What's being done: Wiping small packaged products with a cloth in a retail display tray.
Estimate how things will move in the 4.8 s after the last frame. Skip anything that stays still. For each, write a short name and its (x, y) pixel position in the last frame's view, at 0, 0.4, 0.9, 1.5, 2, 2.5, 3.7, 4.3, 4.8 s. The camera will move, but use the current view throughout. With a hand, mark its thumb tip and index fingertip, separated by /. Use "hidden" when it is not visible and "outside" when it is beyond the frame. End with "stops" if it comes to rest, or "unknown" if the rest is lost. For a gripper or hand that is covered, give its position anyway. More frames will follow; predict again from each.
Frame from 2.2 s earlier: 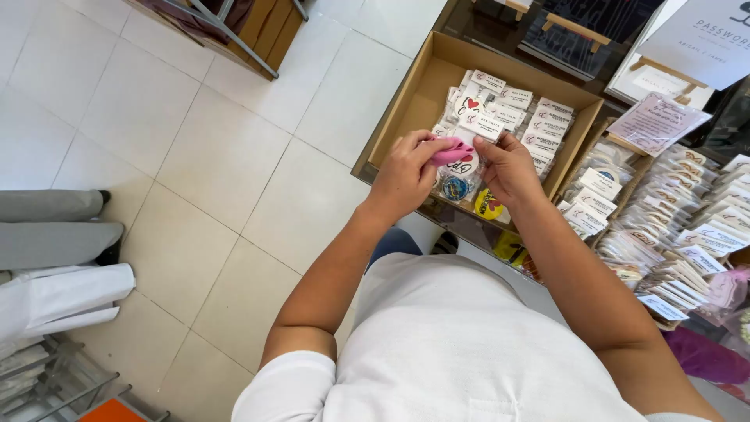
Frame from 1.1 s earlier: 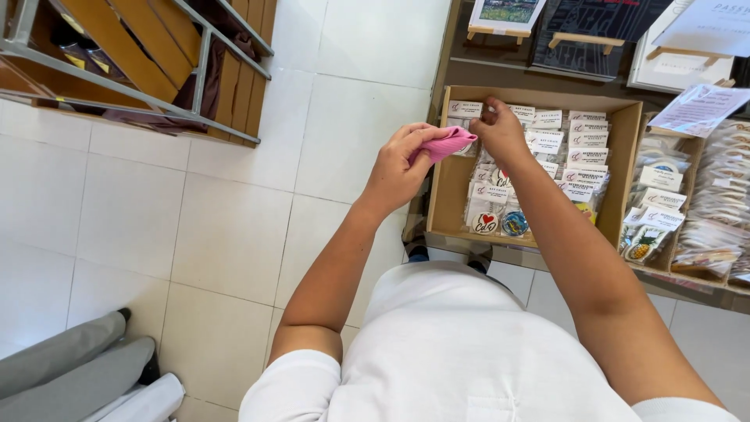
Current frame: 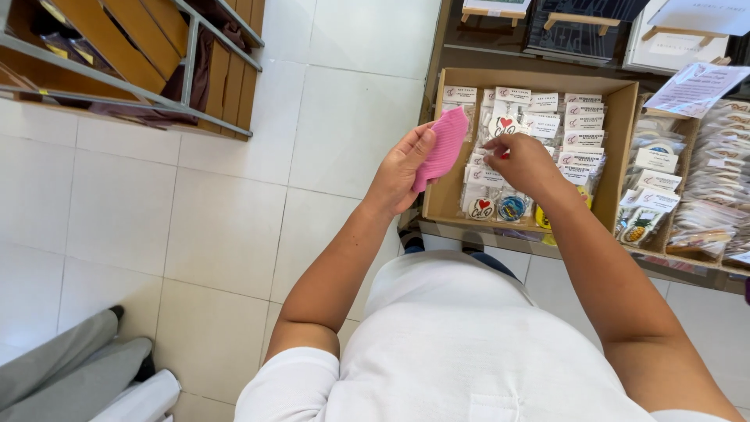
pink cloth: (442, 145) (444, 141) (451, 154) (500, 146) (514, 130) (511, 162) (499, 164) (480, 125) (486, 130)
packaged white keychain with red heart: (489, 157) (505, 143) (524, 147) (555, 155) (559, 166) (562, 151) (543, 137) (534, 155) (527, 130)
left hand: (429, 134)/(443, 127) (439, 133)/(448, 131) (445, 149)/(442, 128) (488, 163)/(500, 136) (497, 149)/(514, 120) (495, 178)/(514, 160) (494, 172)/(495, 147) (465, 146)/(476, 123) (477, 144)/(481, 119)
right hand: (485, 161)/(488, 151) (478, 178)/(484, 166) (500, 139)/(496, 135) (517, 140)/(506, 138) (519, 148)/(509, 142) (526, 141)/(512, 136) (529, 112)/(499, 116) (520, 118)/(478, 125) (522, 104)/(482, 100)

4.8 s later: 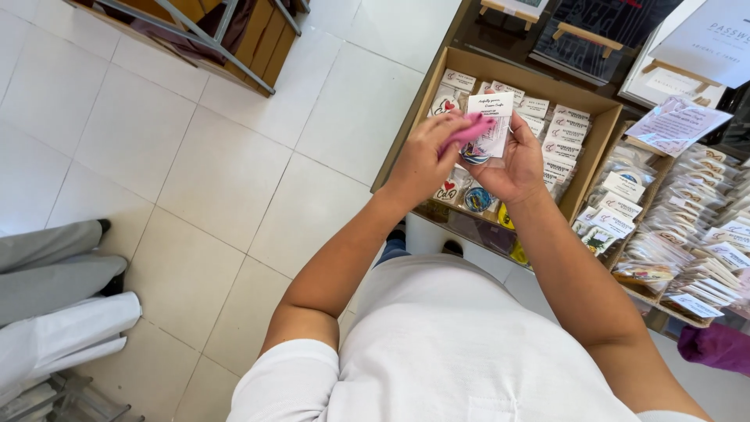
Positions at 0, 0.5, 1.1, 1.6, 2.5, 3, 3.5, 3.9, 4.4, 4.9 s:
pink cloth: (469, 130) (443, 117) (470, 123) (476, 128) (475, 132) (476, 132) (472, 134) (474, 125) (484, 117) (507, 110)
packaged white keychain with red heart: (487, 125) (516, 105) (524, 124) (523, 122) (534, 120) (523, 121) (533, 88) stops
packaged white keychain with red heart: (490, 97) (490, 97) (490, 97) (490, 97) (490, 97) (490, 97) (540, 127) (526, 112) (540, 95) (511, 138)
left hand: (457, 142)/(466, 118) (438, 115)/(445, 99) (467, 119)/(477, 105) (475, 124)/(487, 110) (473, 128)/(486, 113) (472, 127)/(486, 112) (468, 119)/(479, 113) (471, 112)/(480, 103) (486, 110)/(487, 93) (498, 126)/(516, 99)
right hand: (513, 115)/(476, 102) (507, 115)/(503, 108) (510, 135)/(518, 122) (497, 139)/(523, 118) (489, 144)/(499, 122) (494, 140)/(500, 120) (557, 116)/(567, 126) (534, 114)/(544, 119) (558, 85)/(551, 87) (521, 134)/(513, 126)

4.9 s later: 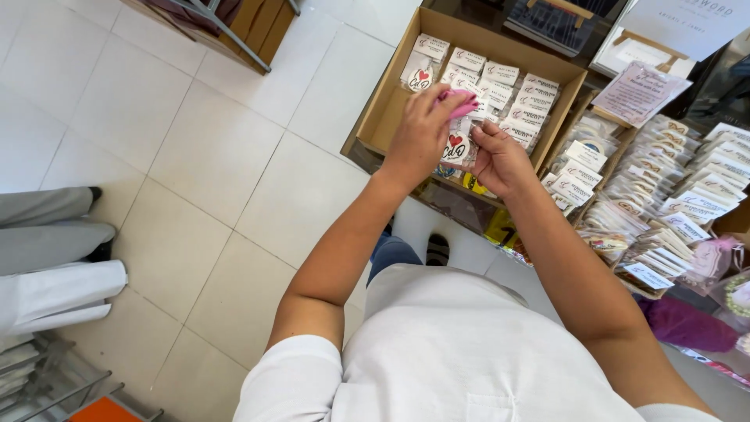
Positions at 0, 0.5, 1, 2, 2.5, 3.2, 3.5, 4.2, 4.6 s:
pink cloth: (458, 103) (475, 116) (473, 158) (443, 161) (441, 135) (447, 151) (426, 171) (365, 75) (376, 55)
packaged white keychain with red heart: (461, 132) (464, 148) (479, 129) (464, 143) (461, 158) (447, 131) (436, 138) (439, 82) (426, 80)
left hand: (450, 119)/(466, 92) (454, 137)/(483, 115) (454, 175)/(475, 163) (439, 164)/(441, 133) (432, 153)/(441, 122) (428, 171)/(443, 150) (425, 171)/(422, 145) (356, 74)/(362, 53) (366, 53)/(375, 36)
right hand: (479, 128)/(473, 120) (476, 141)/(467, 122) (494, 138)/(484, 128) (468, 147)/(485, 117) (487, 139)/(455, 131) (483, 121)/(442, 112) (454, 122)/(457, 103) (454, 94)/(475, 70) (446, 92)/(467, 67)

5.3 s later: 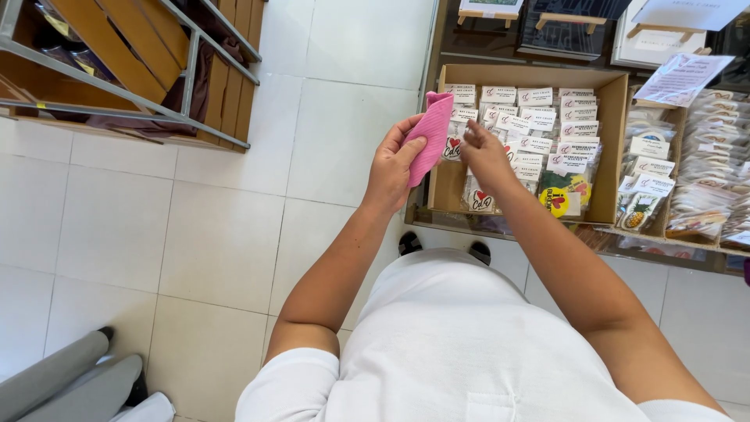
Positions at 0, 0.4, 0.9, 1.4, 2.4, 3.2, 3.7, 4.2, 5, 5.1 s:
pink cloth: (429, 137) (429, 141) (431, 142) (432, 145) (453, 122) (501, 136) (526, 136) (495, 169) (441, 153) (441, 153)
packaged white keychain with red heart: (457, 134) (460, 129) (459, 126) (450, 103) stops
packaged white keychain with red heart: (510, 140) (510, 140) (510, 140) (494, 141) (498, 113) (557, 146) (566, 152) (532, 147) (463, 181) (457, 178)
left hand: (422, 136)/(426, 118) (420, 140)/(425, 123) (424, 142)/(429, 124) (426, 141)/(428, 121) (452, 142)/(446, 115) (496, 158)/(506, 131) (518, 168)/(530, 143) (482, 199)/(494, 177) (440, 179)/(439, 148) (440, 180)/(442, 152)
right hand: (461, 145)/(471, 120) (456, 148)/(467, 119) (448, 150)/(460, 121) (505, 122)/(508, 104) (494, 96)/(483, 101) (525, 129)/(511, 136) (527, 135)/(504, 139) (518, 130)/(499, 134) (461, 148)/(438, 151) (457, 145)/(435, 148)

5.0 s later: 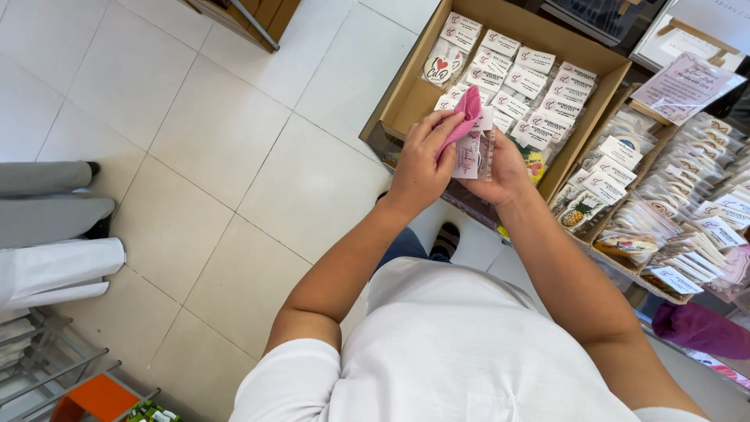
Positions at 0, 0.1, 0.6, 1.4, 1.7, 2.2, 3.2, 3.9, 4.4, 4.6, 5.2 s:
pink cloth: (462, 118) (461, 118) (433, 99) (444, 82) (443, 79) (458, 104) (447, 108) (438, 116) (456, 106) (473, 86) (474, 114)
packaged white keychain with red heart: (473, 148) (467, 142) (474, 77) (476, 89) (486, 34) stops
packaged white keychain with red heart: (479, 147) (479, 147) (479, 147) (479, 147) (479, 147) (479, 147) (461, 138) (467, 124) (503, 104) (497, 111) (496, 115)
left hand: (449, 146)/(461, 113) (450, 148)/(462, 118) (427, 115)/(436, 88) (441, 82)/(453, 63) (433, 70)/(445, 65) (455, 75)/(459, 49) (459, 102)/(461, 96) (426, 96)/(442, 99) (454, 102)/(448, 70) (471, 102)/(467, 57) (463, 132)/(477, 104)
right hand: (483, 124)/(459, 119) (480, 119)/(456, 114) (498, 84)/(500, 81) (489, 103)/(508, 84) (496, 86)/(502, 70) (465, 101)/(463, 93) (470, 136)/(481, 116) (466, 132)/(472, 129) (509, 99)/(496, 93) (516, 97)/(488, 101) (516, 103)/(487, 105)

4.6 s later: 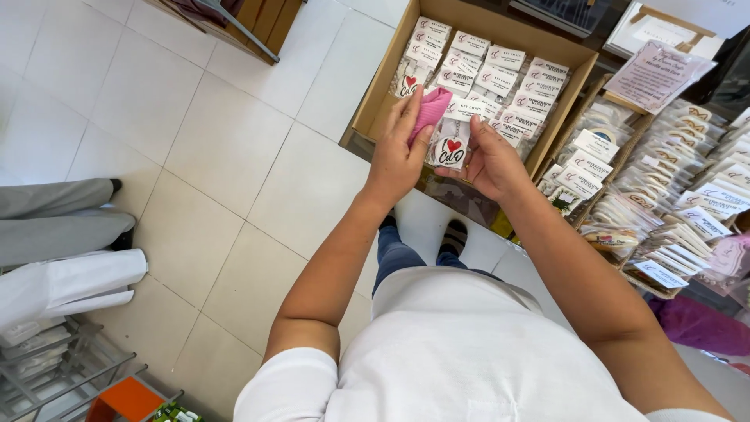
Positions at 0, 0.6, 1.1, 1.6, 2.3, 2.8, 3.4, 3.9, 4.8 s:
pink cloth: (430, 113) (435, 138) (454, 124) (438, 154) (393, 127) (396, 83) (400, 93) (382, 106) (391, 101)
packaged white keychain with red heart: (454, 136) (449, 146) (439, 151) (426, 134) (382, 123) (313, 111) (310, 98) (360, 80) (393, 114)
left hand: (430, 127)/(421, 86) (427, 156)/(436, 129) (446, 146)/(454, 113) (422, 168)/(438, 138) (391, 131)/(390, 107) (387, 103)/(392, 65) (386, 107)/(396, 80) (375, 113)/(383, 92) (386, 105)/(394, 83)
right hand: (479, 117)/(454, 121) (479, 123)/(453, 126) (477, 123)/(455, 121) (481, 115)/(454, 117) (467, 94)/(442, 99) (446, 86)/(401, 86) (456, 82)/(405, 81) (472, 71)/(441, 69) (443, 132)/(475, 98)

